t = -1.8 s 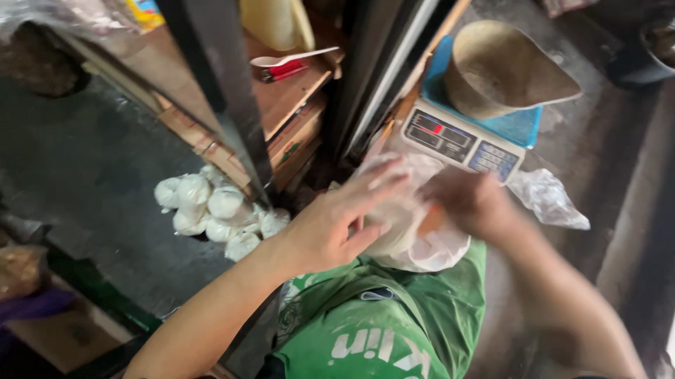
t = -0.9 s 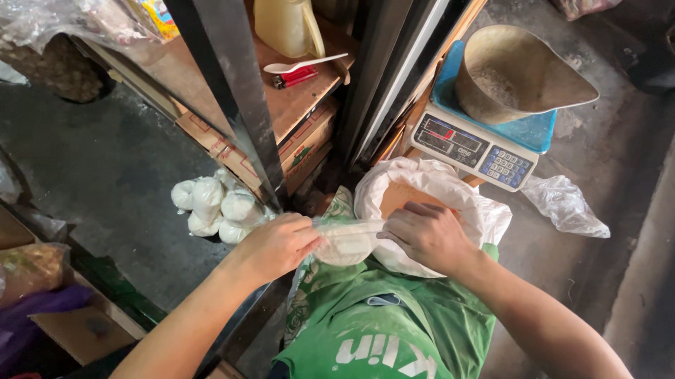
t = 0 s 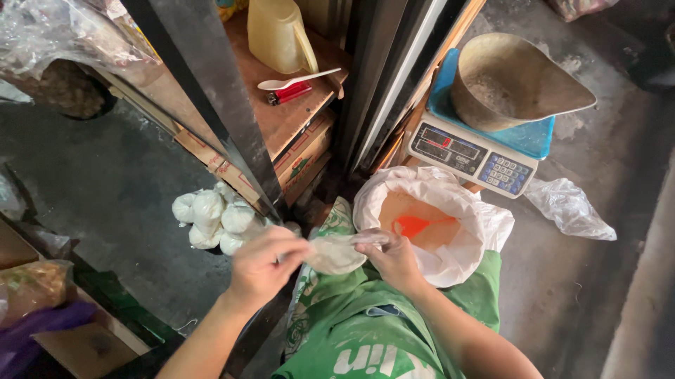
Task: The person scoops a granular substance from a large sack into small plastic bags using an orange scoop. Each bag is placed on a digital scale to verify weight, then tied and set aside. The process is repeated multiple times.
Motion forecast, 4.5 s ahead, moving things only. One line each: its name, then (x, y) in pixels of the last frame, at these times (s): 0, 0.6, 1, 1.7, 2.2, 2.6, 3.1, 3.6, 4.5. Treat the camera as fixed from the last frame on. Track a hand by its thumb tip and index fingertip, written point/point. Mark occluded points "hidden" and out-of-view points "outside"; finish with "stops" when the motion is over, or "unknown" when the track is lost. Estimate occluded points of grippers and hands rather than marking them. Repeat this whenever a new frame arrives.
small plastic bag filled with white powder: (336, 255) (341, 252) (343, 251) (346, 251) (346, 251) (344, 255) (342, 252) (340, 252) (355, 235)
left hand: (311, 254)/(302, 236) (326, 247)/(334, 244) (345, 266)/(340, 228) (347, 256)/(356, 235) (357, 251)/(357, 234) (357, 252)/(359, 234) (349, 259)/(352, 244) (349, 258)/(355, 247) (320, 215)/(325, 217)
right hand: (358, 247)/(356, 243) (350, 247)/(348, 239) (345, 246)/(343, 239) (340, 251)/(336, 249) (349, 236)/(344, 222) (340, 242)/(334, 247) (341, 256)/(334, 244) (338, 266)/(327, 229) (369, 252)/(362, 249)

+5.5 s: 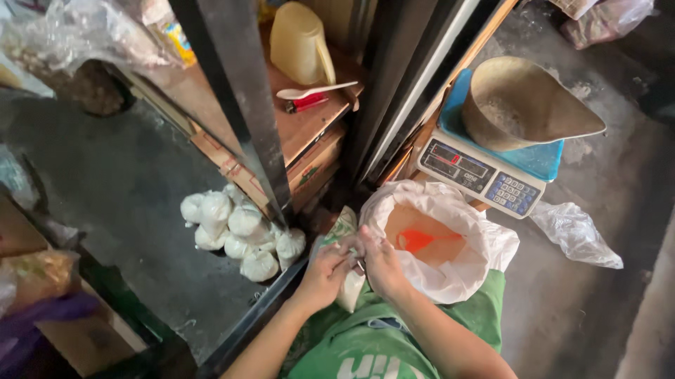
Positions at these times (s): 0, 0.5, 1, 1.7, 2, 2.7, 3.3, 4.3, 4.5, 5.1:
small plastic bag filled with white powder: (351, 284) (340, 291) (349, 279) (332, 262) (337, 263) (336, 287) (336, 285) (340, 284) stops
left hand: (352, 260)/(357, 259) (350, 261)/(357, 262) (360, 274)/(350, 256) (355, 288)/(359, 283) (337, 269)/(345, 272) (341, 273)/(347, 275) (334, 275)/(335, 271) (338, 281)/(339, 269) (336, 278)/(336, 270) (338, 272)/(319, 268)
right hand: (365, 228)/(352, 245) (358, 275)/(344, 255) (371, 270)/(372, 270) (368, 266)/(363, 276) (355, 278)/(346, 277) (345, 293)/(339, 283) (345, 291)/(346, 283) (348, 280)/(346, 271) (347, 286)/(343, 274) (348, 268)/(346, 263)

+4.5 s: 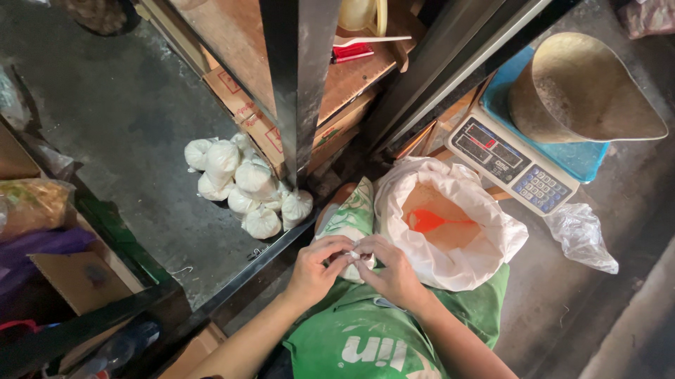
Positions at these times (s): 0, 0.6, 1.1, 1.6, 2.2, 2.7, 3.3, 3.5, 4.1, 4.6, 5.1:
small plastic bag filled with white powder: (353, 264) (354, 261) (353, 262) (351, 259) (356, 263) (279, 228) (223, 220) (233, 215) stops
left hand: (349, 257)/(350, 248) (350, 250)/(331, 244) (349, 246)/(327, 249) (347, 245)/(326, 251) (358, 257)/(358, 249) (269, 225)/(277, 226) (235, 213)/(233, 208) (277, 213)/(273, 206) (390, 292)/(402, 273) (392, 281)/(399, 265) (379, 279)/(389, 258)
right hand: (359, 267)/(357, 253) (360, 248)/(359, 242) (360, 246)/(359, 241) (357, 252)/(358, 245) (367, 252)/(369, 244) (381, 244)/(383, 244) (392, 255)/(394, 235) (409, 244)/(413, 231) (421, 306)/(418, 288) (411, 302)/(411, 291) (399, 298)/(397, 294)

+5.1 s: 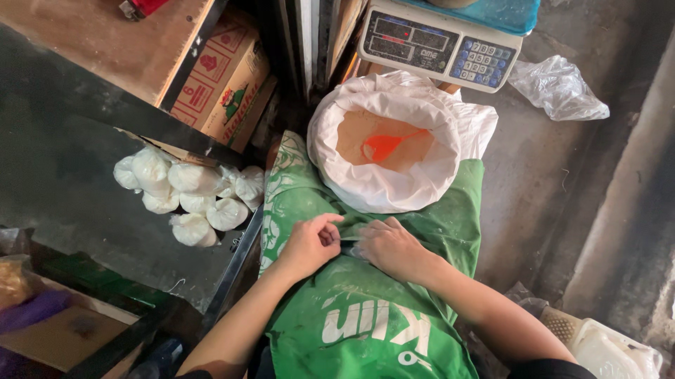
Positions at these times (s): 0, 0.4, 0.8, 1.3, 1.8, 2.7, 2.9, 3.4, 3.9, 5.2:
empty clear plastic bag: hidden hidden hidden hidden hidden hidden hidden (354, 244) (372, 228) (405, 213)
left hand: (337, 245)/(342, 220) (337, 246)/(342, 225) (338, 243)/(343, 224) (336, 241)/(340, 222) (338, 241)/(341, 222) (335, 242)/(339, 224) (336, 242)/(340, 224) (352, 262)/(354, 236) (348, 254)/(350, 246) (397, 206)/(401, 144)
right hand: (363, 256)/(362, 251) (365, 254)/(366, 249) (360, 259)/(358, 253) (359, 251)/(360, 250) (356, 258)/(350, 250) (351, 258)/(363, 249) (358, 253)/(356, 249) (358, 245)/(361, 241) (421, 192)/(420, 189) (434, 207)/(435, 207)

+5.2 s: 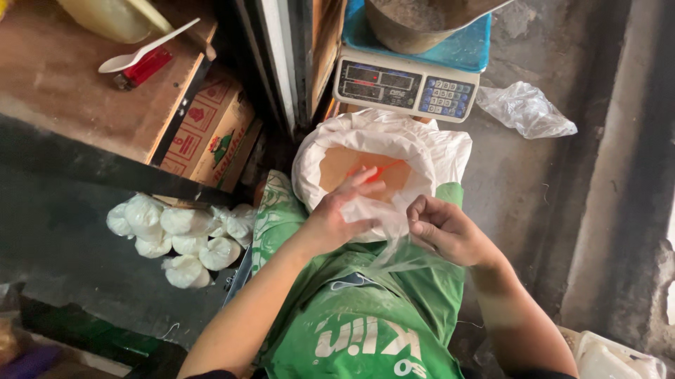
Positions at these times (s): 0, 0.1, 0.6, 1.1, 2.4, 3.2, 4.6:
empty clear plastic bag: (388, 234) (395, 236) (393, 235) (390, 228) (358, 217) (365, 221) (349, 177)
left hand: (380, 227)/(378, 169) (382, 220)/(387, 202) (357, 220)/(363, 215) (347, 221)/(350, 224) (346, 217)/(344, 220) (337, 227)/(335, 224) (317, 186)/(327, 163)
right hand: (415, 226)/(415, 225) (419, 225)/(417, 224) (422, 219)/(421, 222) (421, 205)/(421, 207) (372, 219)/(379, 217) (378, 208)/(391, 213) (382, 216)/(391, 186)

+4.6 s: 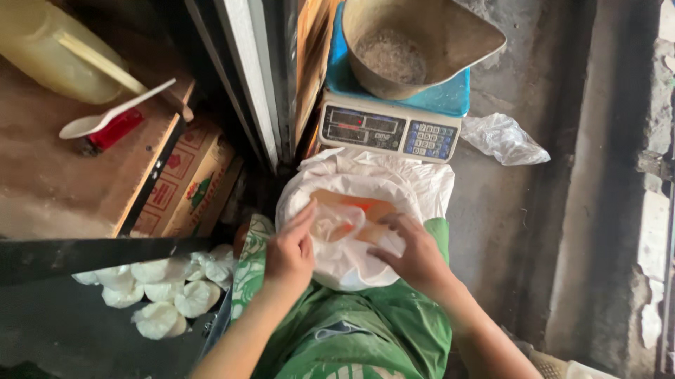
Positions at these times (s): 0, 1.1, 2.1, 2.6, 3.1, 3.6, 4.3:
empty clear plastic bag: (337, 224) (319, 214) (314, 206) (315, 206) (318, 207) (327, 207) (338, 222)
orange plastic scoop: (359, 205) (352, 217) hidden hidden hidden (344, 226) (377, 228)
left hand: (305, 234)/(315, 211) (289, 223)/(294, 193) (287, 211)/(292, 186) (287, 211)/(291, 188) (291, 212)/(296, 189) (300, 203)/(304, 175) (321, 211)/(329, 190)
right hand: (372, 261)/(380, 230) (345, 206)/(345, 194) (354, 197)/(364, 186) (340, 222)/(349, 217) (336, 235)/(336, 228) (372, 231)/(379, 233) (413, 241)/(410, 237)

